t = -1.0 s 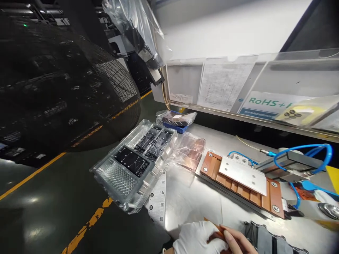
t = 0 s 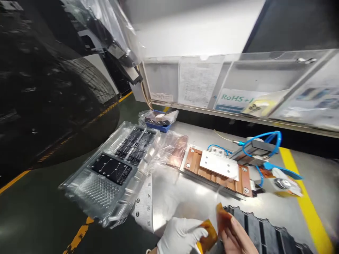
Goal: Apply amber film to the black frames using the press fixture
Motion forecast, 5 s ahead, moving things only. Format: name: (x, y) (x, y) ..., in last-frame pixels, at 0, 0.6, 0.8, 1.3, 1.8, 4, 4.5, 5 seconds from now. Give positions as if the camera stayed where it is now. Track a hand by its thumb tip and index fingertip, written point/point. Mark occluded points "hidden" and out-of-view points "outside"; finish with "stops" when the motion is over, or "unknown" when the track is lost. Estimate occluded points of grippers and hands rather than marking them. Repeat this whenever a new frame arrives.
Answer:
amber film sheet: (222, 219) (270, 216) (233, 213) (227, 193) (224, 173) (225, 161) (225, 161) hidden
amber film sheet: (207, 236) (185, 217) (215, 199) stops
black plastic frame: hidden hidden hidden hidden hidden (220, 197) (220, 173) (220, 163)
left hand: (206, 230)/(209, 228) (166, 209)/(167, 197) (200, 205)/(202, 200) (204, 178)/(203, 182) (204, 161)/(201, 166) (215, 191)/(214, 188) (217, 181)/(213, 179) (216, 177)/(216, 172)
right hand: (235, 219)/(232, 214) (277, 218)/(274, 216) (236, 209)/(235, 212) (256, 205)/(244, 210) (246, 179)/(244, 189) unknown

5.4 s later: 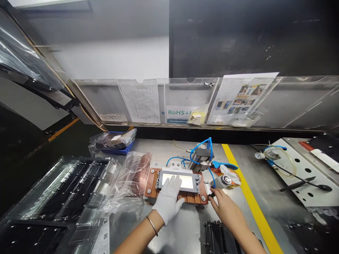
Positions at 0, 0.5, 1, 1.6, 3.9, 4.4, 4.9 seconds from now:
amber film sheet: outside outside outside outside outside outside (150, 240)
black plastic frame: (179, 181) (177, 181) (178, 227) (181, 229) outside outside outside
left hand: (182, 200)/(181, 181) (162, 182)/(162, 182) (146, 216)/(147, 210) outside outside outside outside
right hand: (211, 197)/(209, 191) (197, 186)/(196, 184) (211, 241)/(206, 229) (198, 252)/(195, 233) outside unknown

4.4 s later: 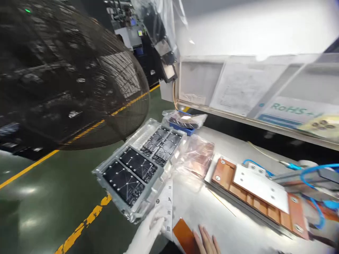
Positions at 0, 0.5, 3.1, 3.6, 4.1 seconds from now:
amber film sheet: (185, 236) (219, 214) hidden hidden outside
left hand: (164, 218)/(165, 207) (211, 245)/(217, 229) unknown

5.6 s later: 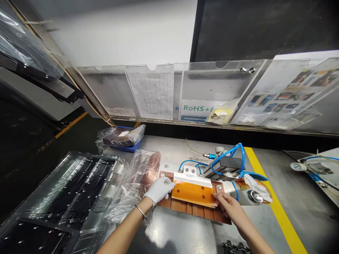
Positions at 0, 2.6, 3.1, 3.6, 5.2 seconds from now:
black plastic frame: hidden (190, 198) (190, 197) (191, 189) (192, 234)

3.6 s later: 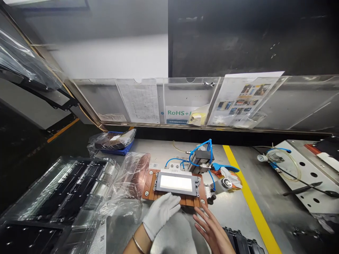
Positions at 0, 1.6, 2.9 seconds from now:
black plastic frame: (176, 183) (177, 223) (180, 246)
left hand: (171, 196)/(174, 196) (151, 212)/(149, 207) (149, 240)/(159, 237)
right hand: (208, 211)/(202, 204) (210, 239)/(206, 230) outside/(195, 251)

